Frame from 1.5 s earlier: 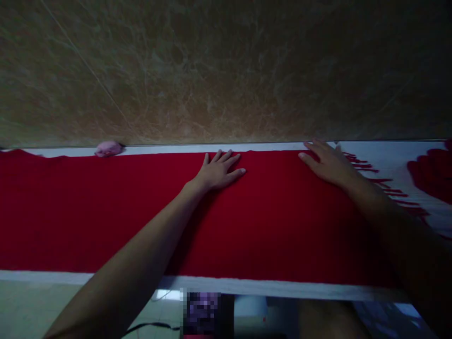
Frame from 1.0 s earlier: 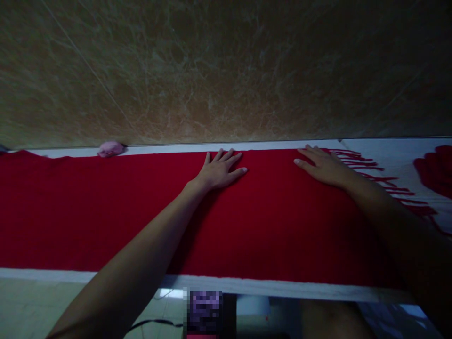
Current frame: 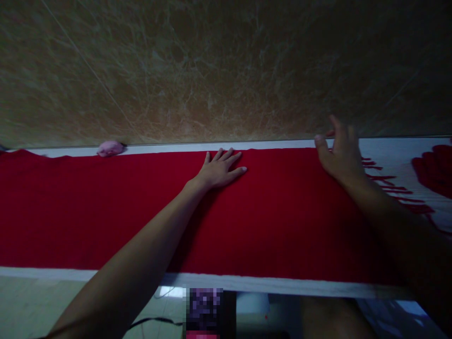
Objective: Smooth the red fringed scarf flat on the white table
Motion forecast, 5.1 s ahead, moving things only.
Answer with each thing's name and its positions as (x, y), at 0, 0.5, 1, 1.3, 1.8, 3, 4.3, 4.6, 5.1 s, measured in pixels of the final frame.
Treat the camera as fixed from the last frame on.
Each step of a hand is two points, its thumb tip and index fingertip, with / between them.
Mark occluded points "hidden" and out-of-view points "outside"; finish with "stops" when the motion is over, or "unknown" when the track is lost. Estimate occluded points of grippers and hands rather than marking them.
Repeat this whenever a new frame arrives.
right hand: (315, 139)/(325, 121) (303, 152)/(303, 154) (303, 151)/(302, 153) (307, 148)/(306, 144) (306, 150)/(305, 152) (318, 155)/(308, 153) (314, 154)/(311, 151) (311, 155)/(309, 150) (322, 150)/(318, 143)

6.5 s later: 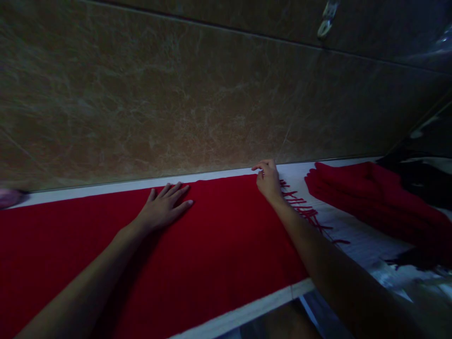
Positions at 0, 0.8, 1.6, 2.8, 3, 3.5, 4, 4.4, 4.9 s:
right hand: (261, 174)/(252, 171) (241, 182)/(236, 176) (236, 189)/(237, 178) (218, 178)/(213, 167) (212, 184)/(207, 183) (212, 184)/(207, 177) (212, 184)/(207, 173) (212, 184)/(206, 176) (211, 182)/(210, 180)

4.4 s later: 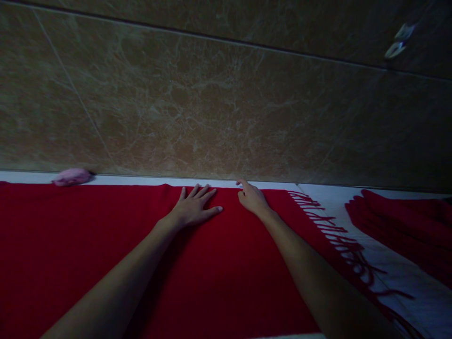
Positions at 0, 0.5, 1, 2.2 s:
right hand: (242, 192)/(236, 184) (241, 190)/(240, 188) (242, 192)/(250, 198) (249, 186)/(250, 190)

